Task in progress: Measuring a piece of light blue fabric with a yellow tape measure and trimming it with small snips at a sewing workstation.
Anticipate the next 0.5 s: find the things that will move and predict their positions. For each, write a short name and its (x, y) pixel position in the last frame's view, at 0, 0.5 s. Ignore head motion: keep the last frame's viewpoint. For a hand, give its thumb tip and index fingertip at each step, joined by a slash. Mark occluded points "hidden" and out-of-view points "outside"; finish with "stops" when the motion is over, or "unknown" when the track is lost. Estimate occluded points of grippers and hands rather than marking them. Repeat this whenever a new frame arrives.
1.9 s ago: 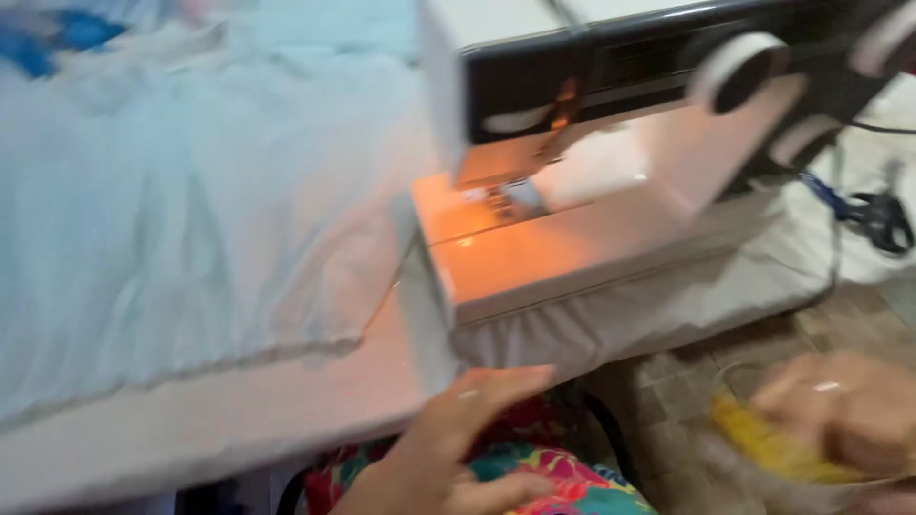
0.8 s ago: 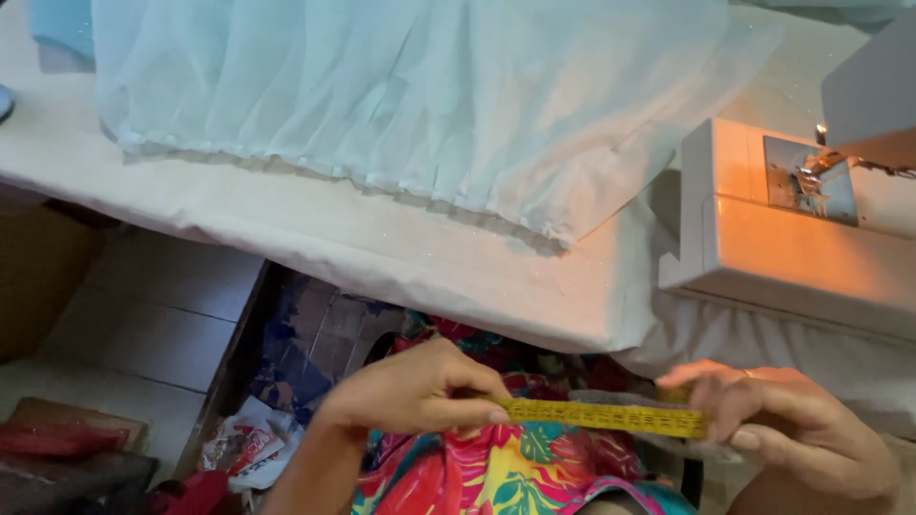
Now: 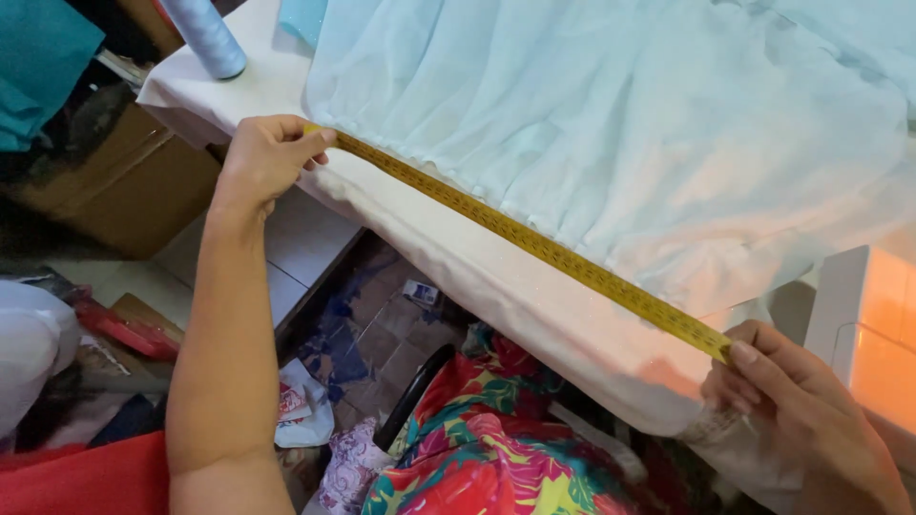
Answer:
yellow tape measure: (527, 240) (514, 204)
left hand: (333, 133)/(324, 159) (320, 100)/(319, 113)
right hand: (736, 343)/(729, 374) (721, 310)/(710, 299)

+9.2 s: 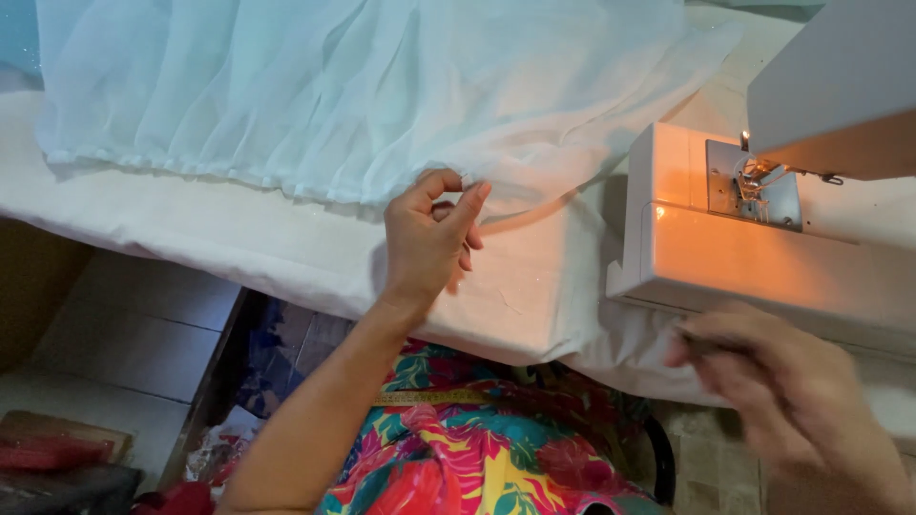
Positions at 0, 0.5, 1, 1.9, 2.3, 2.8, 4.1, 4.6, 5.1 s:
small dark blue thread snips: (711, 345) (498, 219) (505, 207) (505, 219) (528, 215) (537, 214) (538, 213) (537, 213) (522, 221)
light blue gathered fabric: (351, 79) (346, 82) (373, 90) (377, 93) (382, 95) (384, 93) (387, 88) stops
left hand: (488, 188)/(470, 212) (478, 221)/(479, 218) (483, 230)/(481, 234) (489, 232)/(482, 241) (493, 239)/(477, 247) stops
right hand: (727, 351)/(693, 338) (512, 202)/(487, 225) (514, 191)/(538, 235) (515, 204)/(540, 242) (518, 212)/(555, 240) (512, 213)/(561, 233) (511, 216)/(557, 236) (511, 218)/(556, 237) (513, 219)/(551, 242)

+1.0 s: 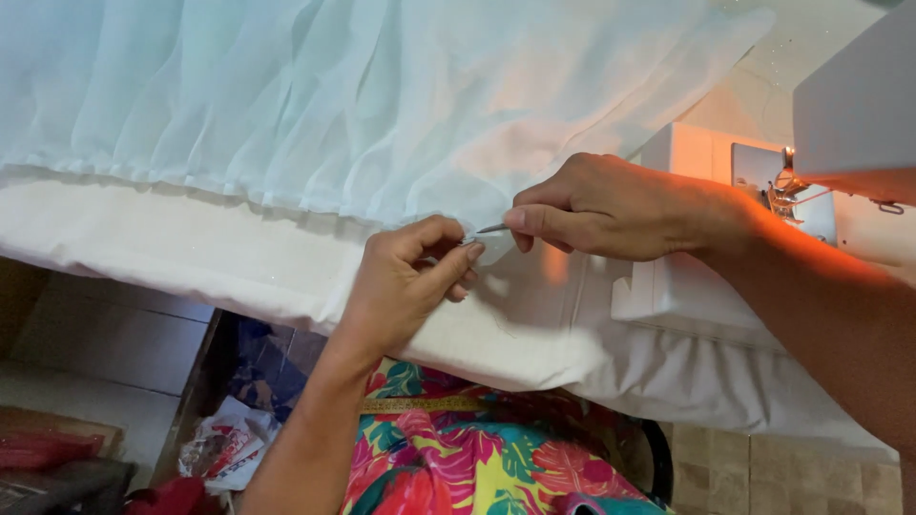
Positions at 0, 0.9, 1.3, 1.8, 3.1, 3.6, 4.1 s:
small dark blue thread snips: (501, 226) (502, 239) (528, 235) (538, 235) (540, 235) (539, 235) (521, 243)
light blue gathered fabric: (343, 86) (349, 89) (355, 91) (358, 89) (361, 84) stops
left hand: (476, 248)/(474, 252) (483, 252)/(475, 260) (488, 258)/(469, 265) (487, 257)/(468, 266) (484, 259)/(470, 269) stops
right hand: (512, 209)/(539, 257) (513, 225)/(542, 265) (516, 232)/(558, 262) (510, 234)/(566, 256) (508, 238)/(562, 262) (509, 240)/(560, 263) (510, 240)/(555, 267)

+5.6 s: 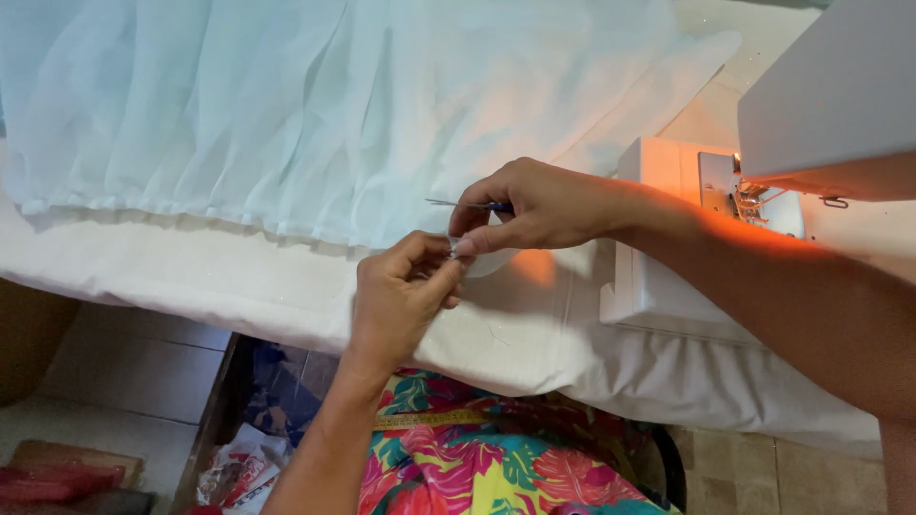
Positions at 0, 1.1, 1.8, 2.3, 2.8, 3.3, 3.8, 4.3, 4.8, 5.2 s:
small dark blue thread snips: (484, 206) (481, 212) (488, 204) (466, 192) (488, 241) (484, 247) (480, 252) (482, 252) (480, 252) (494, 243)
light blue gathered fabric: (336, 107) (358, 105) (345, 103) stops
right hand: (458, 246)/(460, 248) (463, 240)/(463, 252) (462, 237)/(472, 249) (468, 208)/(488, 231) (483, 217)/(526, 261) (477, 226)/(523, 267) (474, 233)/(521, 270) (476, 233)/(522, 269) (476, 237)/(521, 269) (471, 240)/(517, 265)

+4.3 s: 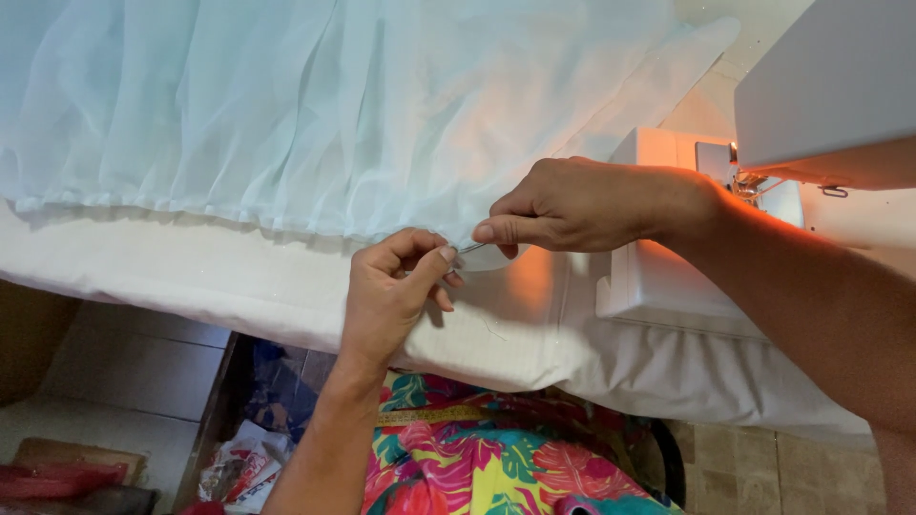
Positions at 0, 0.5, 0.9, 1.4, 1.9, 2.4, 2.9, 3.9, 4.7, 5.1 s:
small dark blue thread snips: (475, 246) (474, 246) (488, 238) (507, 204) (484, 198) (487, 184) (454, 219) (489, 255) (486, 283) (488, 284)
light blue gathered fabric: (336, 103) (337, 103) (339, 103) (333, 103) (328, 100) (332, 91) (316, 75) (303, 73) stops
left hand: (447, 252)/(452, 257) (449, 254)/(451, 261) (450, 252)/(451, 260) (447, 247)/(454, 252) (445, 263)/(454, 237) (449, 242)/(451, 217) (414, 219)/(413, 208) (432, 213)/(437, 224) (434, 216)/(442, 226) (436, 218)/(443, 229)
right hand: (469, 227)/(516, 263) (470, 231)/(515, 263) (465, 234)/(511, 260) (472, 237)/(505, 243) (458, 232)/(462, 227) (468, 204)/(461, 203) (408, 256)/(457, 236) (503, 222)/(460, 253) (480, 234)/(458, 281) (480, 233)/(459, 281)

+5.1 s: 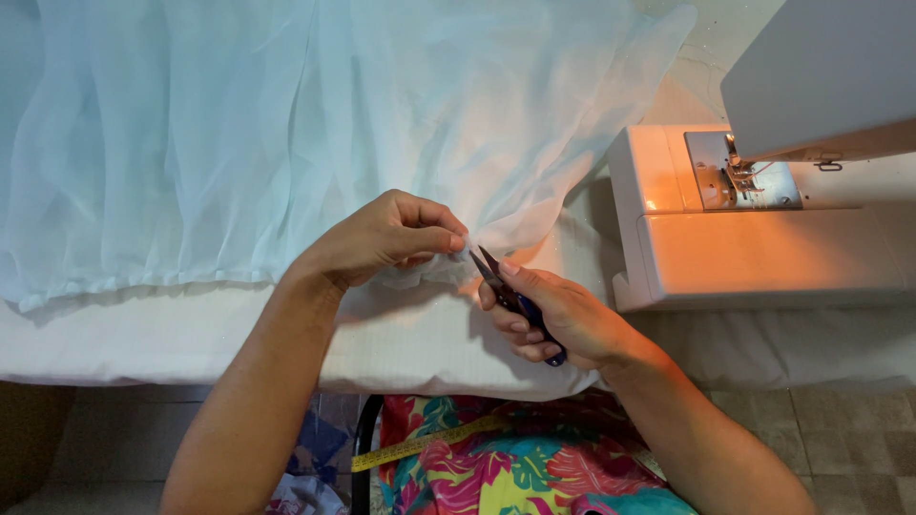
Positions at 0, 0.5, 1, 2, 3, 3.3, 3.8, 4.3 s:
small dark blue thread snips: (518, 302) (516, 302) (518, 304) (535, 236) (542, 239) (544, 255) (530, 301) (538, 291)
light blue gathered fabric: (315, 132) (316, 132) (321, 132) (310, 134) (311, 133) (311, 139) (291, 168) (316, 162)
left hand: (459, 247)/(466, 257) (463, 261)/(465, 261) (465, 263)/(466, 260) (451, 244)/(453, 229) (455, 248)/(457, 253) (461, 267)/(457, 247) (478, 286)/(463, 296) (334, 300)/(324, 285)
right hand: (502, 254)/(488, 304) (497, 258)/(488, 304) (493, 261)/(494, 304) (492, 248)/(505, 225) (496, 248)/(517, 228) (509, 268)/(527, 241) (485, 312)/(494, 260) (522, 308)/(513, 278)

